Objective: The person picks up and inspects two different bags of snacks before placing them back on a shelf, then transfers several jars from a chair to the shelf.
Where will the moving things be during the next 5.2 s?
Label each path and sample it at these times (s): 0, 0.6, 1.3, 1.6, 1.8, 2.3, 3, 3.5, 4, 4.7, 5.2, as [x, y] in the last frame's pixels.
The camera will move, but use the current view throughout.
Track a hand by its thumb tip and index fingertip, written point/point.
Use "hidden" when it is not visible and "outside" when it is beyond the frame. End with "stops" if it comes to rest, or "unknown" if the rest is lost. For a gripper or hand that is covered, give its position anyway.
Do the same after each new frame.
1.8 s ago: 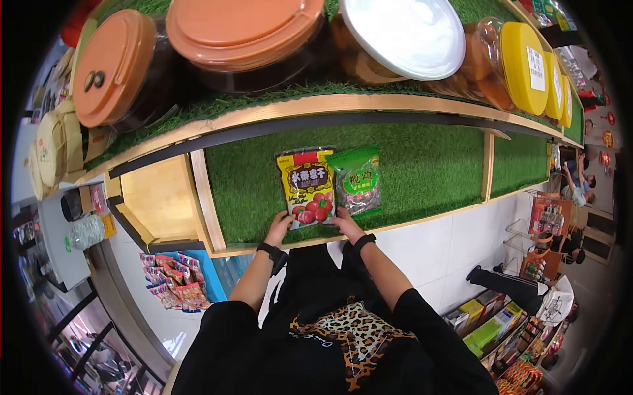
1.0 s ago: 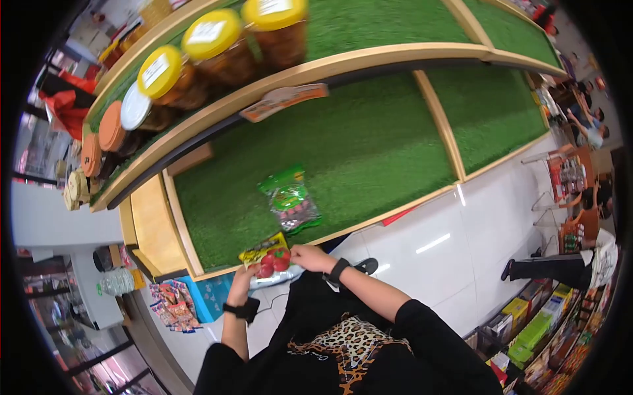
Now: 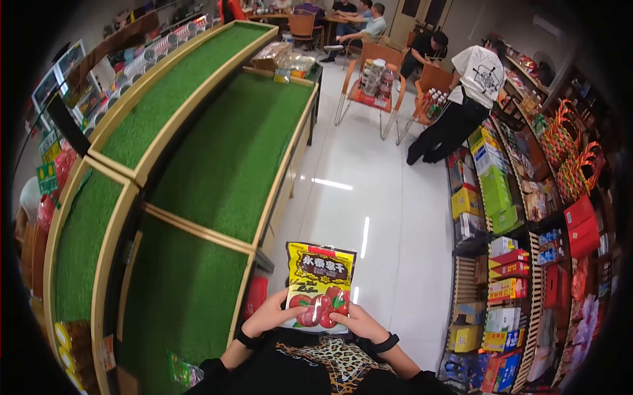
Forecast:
yellow bag of dried plums: [319, 286] [305, 128] [361, 73] [368, 70] [369, 64] [353, 35] [356, 24] [363, 27] [344, 19] [311, 18] [305, 36]
left hand: [306, 309]/[308, 293] [293, 207]/[298, 204] [346, 136]/[345, 136] [356, 127]/[356, 128] [358, 114]/[359, 116] [344, 75]/[346, 76] [352, 56]/[351, 59] [363, 52]/[361, 54] [345, 40]/[344, 43] [313, 41]/[311, 44] [306, 57]/[307, 60]
right hand: [330, 316]/[324, 306] [321, 215]/[320, 205] [365, 134]/[361, 138] [372, 127]/[369, 131] [373, 118]/[370, 123] [357, 77]/[356, 82] [363, 57]/[360, 60] [372, 55]/[370, 58] [355, 45]/[353, 46] [323, 39]/[320, 41] [314, 52]/[309, 55]

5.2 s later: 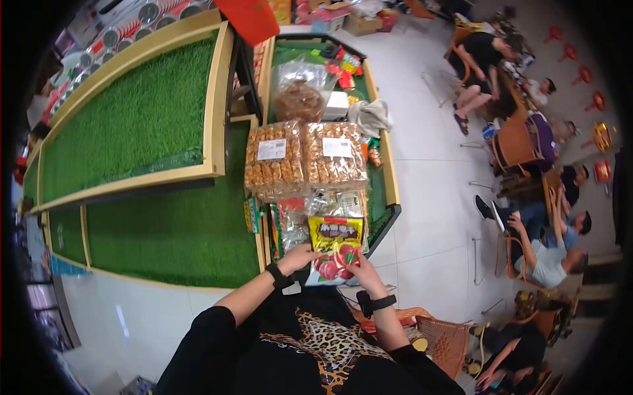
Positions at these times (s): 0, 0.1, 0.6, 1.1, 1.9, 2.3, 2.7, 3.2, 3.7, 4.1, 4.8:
yellow bag of dried plums: [334, 250] [341, 233] [339, 223] [323, 235] [258, 306] hidden hidden hidden hidden hidden hidden
left hand: [321, 253]/[322, 254] [326, 242]/[325, 243] [307, 248]/[303, 243] [238, 285]/[241, 279] outside/[186, 392] outside/[171, 392] [123, 376]/[124, 371] [113, 354]/[113, 350] [84, 360]/[82, 358] [88, 363]/[86, 361] [61, 331]/[59, 329]
right hand: [345, 266]/[350, 250] [352, 253]/[356, 238] [342, 239]/[361, 223] [333, 234]/[357, 228] [170, 308]/[166, 291] [141, 313]/[137, 300] [110, 290]/[109, 282] [109, 299]/[109, 294] [85, 302]/[85, 298] [80, 308]/[79, 304] [55, 285]/[55, 282]

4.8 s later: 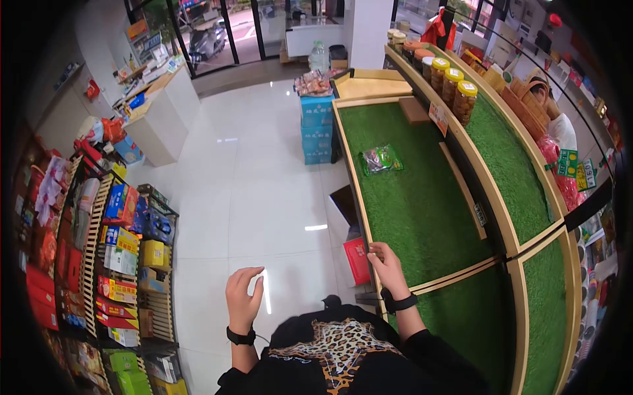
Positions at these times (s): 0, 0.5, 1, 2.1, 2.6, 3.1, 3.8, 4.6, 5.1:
green bag of olives: [381, 159] [381, 159] [381, 159] [381, 159] [381, 159] [383, 158] [381, 154] [303, 233] [264, 295]
left hand: [260, 280]/[261, 272] [284, 214]/[286, 208] [255, 144]/[258, 139] [340, 100]/[344, 99] [367, 100]/[371, 100] [369, 146]/[367, 154] [368, 153]/[365, 149] [298, 204]/[296, 214] [298, 285]/[293, 295]
right hand: [370, 255]/[372, 247] [371, 229]/[374, 222] [340, 178]/[346, 174] [375, 134]/[382, 136] [378, 148]/[385, 157] [368, 168]/[374, 182] [366, 159]/[367, 173] [274, 237]/[281, 249] [249, 273]/[245, 295]

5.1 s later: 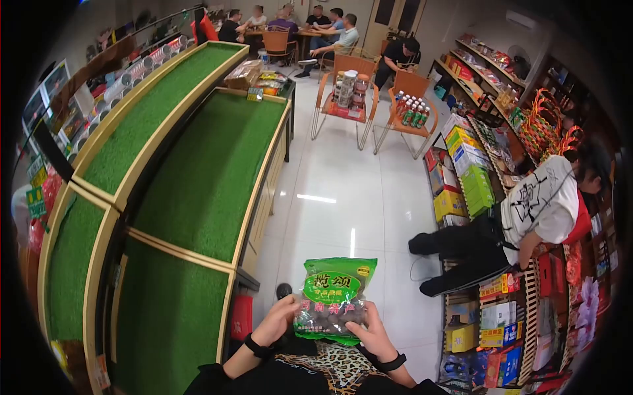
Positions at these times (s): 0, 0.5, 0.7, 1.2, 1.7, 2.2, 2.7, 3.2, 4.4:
green bag of olives: [334, 299] [296, 204] [289, 193] [303, 144] [333, 125] [340, 109] [309, 83] [293, 80] [309, 59]
left hand: [298, 304]/[307, 297] [276, 233]/[283, 212] [274, 217]/[278, 199] [297, 158]/[295, 148] [329, 128]/[328, 124] [332, 107]/[333, 106] [302, 82]/[303, 83] [292, 78]/[289, 80] [305, 53]/[305, 55]
right hand: [346, 323]/[354, 302] [308, 230]/[319, 211] [307, 214]/[316, 198] [325, 152]/[325, 145] [354, 132]/[351, 127] [354, 116]/[355, 111] [321, 84]/[321, 81] [308, 75]/[305, 75] [322, 58]/[319, 58]

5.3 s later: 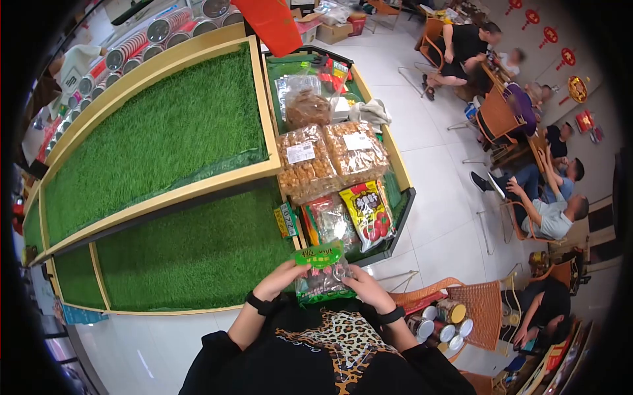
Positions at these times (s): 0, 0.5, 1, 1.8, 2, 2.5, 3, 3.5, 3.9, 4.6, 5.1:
green bag of olives: [322, 272] [325, 225] stops
clear jar with patterned silver lid: [438, 332] [438, 332] [438, 332] [438, 332] [438, 332] [413, 354] [411, 353] [384, 356] [299, 364] [233, 304] [223, 138]
left hand: [310, 265]/[312, 266] [322, 231]/[318, 224] [311, 252]/[303, 243] [375, 306]/[373, 301] [403, 324]/[399, 319] [418, 357]/[429, 346] [406, 354]/[425, 342] [370, 376]/[387, 352] [284, 393]/[282, 361] [231, 347]/[189, 306] [206, 165]/[186, 125]
right hand: [343, 279]/[343, 268] [343, 243]/[346, 226] [372, 248]/[375, 239] [402, 351]/[406, 347] [416, 368]/[419, 363] [415, 370]/[430, 362] [409, 368]/[431, 356] [377, 382]/[403, 361] [300, 394]/[310, 367] [248, 348]/[242, 301] [239, 171]/[251, 108]

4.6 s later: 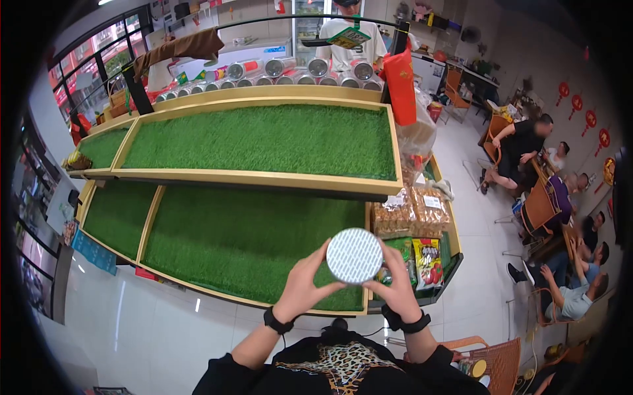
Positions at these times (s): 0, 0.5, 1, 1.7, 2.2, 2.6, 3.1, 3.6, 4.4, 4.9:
clear jar with patterned silver lid: [354, 257] [386, 152] [380, 153] stops
clear jar with patterned silver lid: [431, 387] [431, 387] [431, 387] [431, 387] [431, 387] [431, 387] [431, 387] [418, 390] [461, 352] [392, 312]
left hand: [344, 286]/[327, 241] [383, 158]/[365, 136] [369, 140]/[360, 137] [307, 290]/[313, 280] [309, 337]/[314, 327] [361, 370]/[364, 361] [455, 390]/[452, 384] [434, 392]/[432, 386] [448, 377]/[470, 353] [361, 379]/[366, 331]
right hand: [362, 286]/[380, 240] [395, 171]/[408, 142] [387, 170]/[402, 145] [423, 291]/[426, 282] [392, 364]/[395, 355] outside/[424, 389] outside outside [460, 388]/[477, 370] [394, 378]/[430, 332]

